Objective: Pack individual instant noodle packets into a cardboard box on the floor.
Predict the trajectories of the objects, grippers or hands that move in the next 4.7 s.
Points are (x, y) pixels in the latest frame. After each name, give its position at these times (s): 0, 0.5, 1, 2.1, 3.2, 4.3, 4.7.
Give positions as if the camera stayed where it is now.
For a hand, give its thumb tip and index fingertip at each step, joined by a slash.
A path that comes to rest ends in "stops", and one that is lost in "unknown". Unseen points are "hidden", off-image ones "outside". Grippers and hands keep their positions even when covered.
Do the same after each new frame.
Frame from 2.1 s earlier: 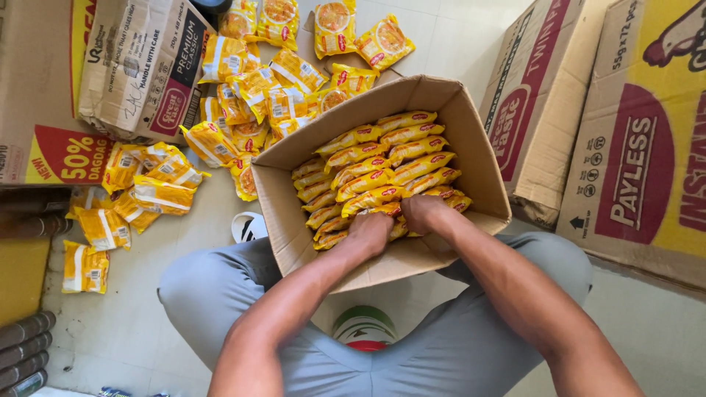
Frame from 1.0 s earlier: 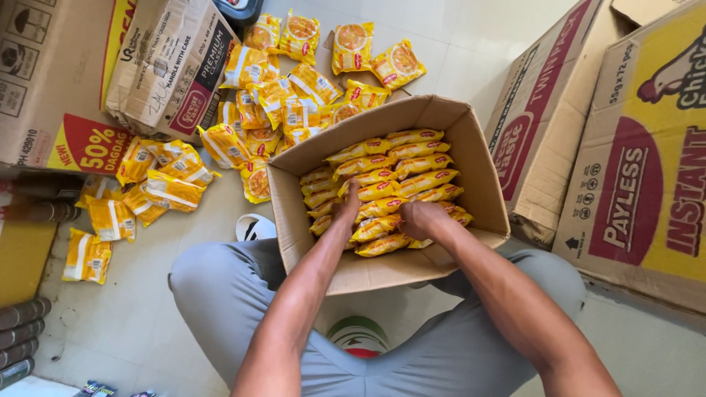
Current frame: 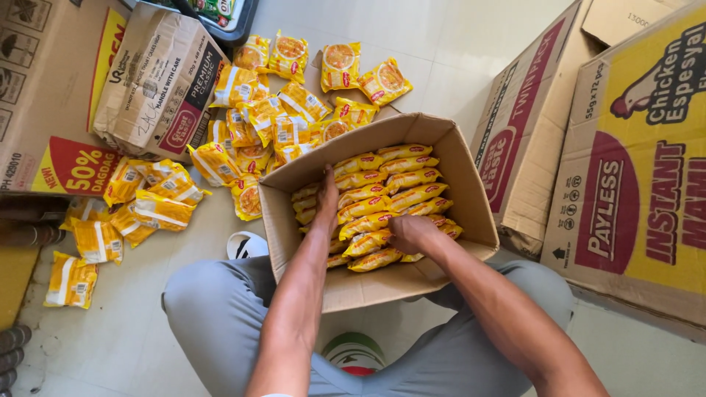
yellow instant noodle packet: (247, 196) (247, 196) (247, 196) (247, 196) (247, 196) (238, 186) (178, 173)
left hand: (327, 168)/(330, 169) (333, 165)/(332, 165) (332, 170)/(350, 174) (292, 176)/(270, 161) (230, 212)/(236, 215) (248, 200)/(239, 200) (196, 185)/(184, 174)
right hand: (391, 242)/(398, 235) (392, 242)/(397, 236) (391, 238)/(396, 231) (397, 246)/(401, 240) (244, 207)/(257, 198) (244, 195)/(250, 206) (211, 194)/(212, 172)

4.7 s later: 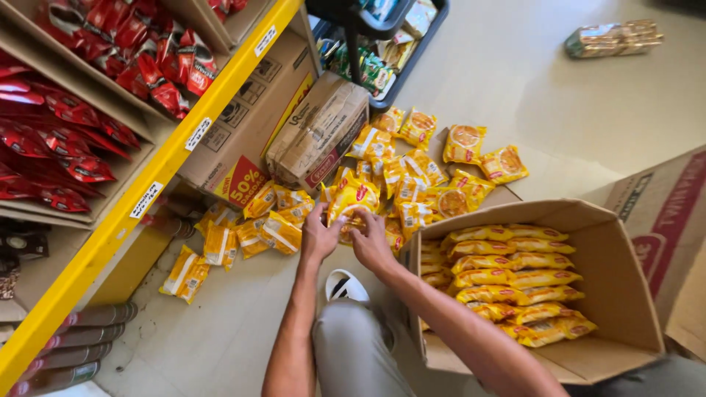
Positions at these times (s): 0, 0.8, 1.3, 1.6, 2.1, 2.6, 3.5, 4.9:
yellow instant noodle packet: (353, 204) (495, 255) (498, 243) (487, 232) (484, 228) (493, 217) (493, 227) (506, 233)
left hand: (343, 218)/(335, 207) (468, 249)/(468, 226) (468, 239)/(468, 225) (456, 229)/(453, 212) (454, 225)/(451, 209) (452, 213)/(454, 202) (461, 223)/(456, 209) (443, 207)/(442, 207)
right hand: (353, 228)/(357, 210) (527, 238)/(518, 234) (527, 229)/(520, 232) (515, 241)/(509, 236) (518, 241)/(513, 240) (495, 249)/(489, 245) (447, 282)/(447, 293) (511, 245)/(507, 235)

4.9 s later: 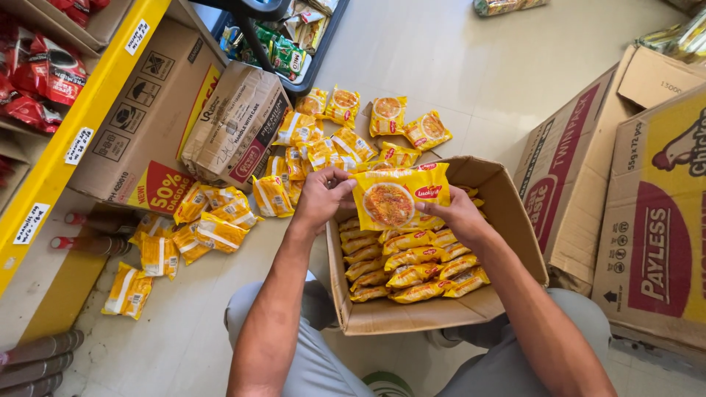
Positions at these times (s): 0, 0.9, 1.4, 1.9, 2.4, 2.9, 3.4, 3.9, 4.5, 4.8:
yellow instant noodle packet: (399, 197) (387, 203) (386, 217) (387, 215) (382, 212) (364, 214) (359, 214) (359, 215) stops
left hand: (354, 181)/(353, 181) (372, 203)/(372, 203) (368, 218)/(369, 220) (376, 216)/(371, 213) (367, 215)/(367, 209) (370, 230)/(370, 231) (377, 228)/(368, 226) (373, 235)/(366, 228) (376, 249)/(370, 241) (392, 242)/(386, 237)
right hand: (417, 206)/(416, 197) (400, 225)/(401, 200) (397, 229)/(394, 204) (394, 231)/(392, 205) (394, 231)/(391, 205) (398, 213)/(394, 201) (379, 220)/(375, 207) (385, 209)/(385, 206) (384, 205)/(384, 202) (391, 212)/(392, 207)

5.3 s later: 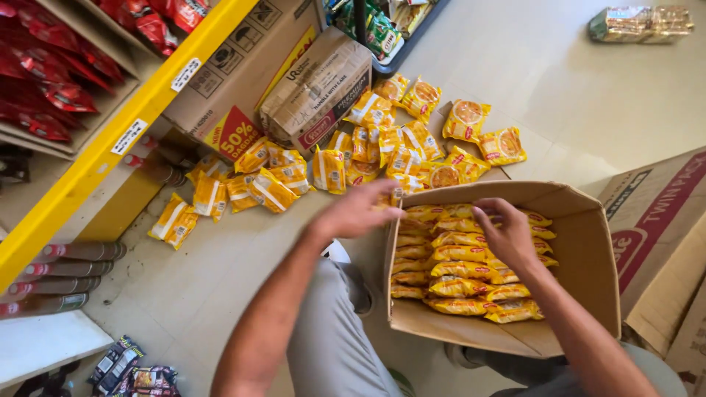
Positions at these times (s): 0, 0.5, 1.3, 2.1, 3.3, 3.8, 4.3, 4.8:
yellow instant noodle packet: (210, 196) (210, 196) (210, 196) (227, 191) (328, 177) (327, 157) (414, 160) (472, 181)
yellow instant noodle packet: (271, 191) (271, 191) (279, 188) (311, 207) hidden hidden hidden hidden
yellow instant noodle packet: (207, 171) (207, 171) (207, 171) (203, 182) (294, 170) stops
yellow instant noodle packet: (290, 174) (290, 174) (290, 174) (315, 177) hidden hidden hidden hidden
left hand: (401, 213)/(398, 182) (252, 272)/(246, 278) (264, 164)/(234, 171) (246, 181)/(219, 174) (329, 192)/(312, 180) (321, 162)/(325, 145) (379, 140)/(396, 136) (471, 186)/(460, 157)
right hand: (475, 210)/(476, 206) (329, 221)/(329, 203) (340, 168)/(355, 139) (331, 193)/(322, 169) (341, 203)/(351, 194) (338, 167)/(343, 160) (437, 180)/(434, 158) (469, 206)/(462, 208)

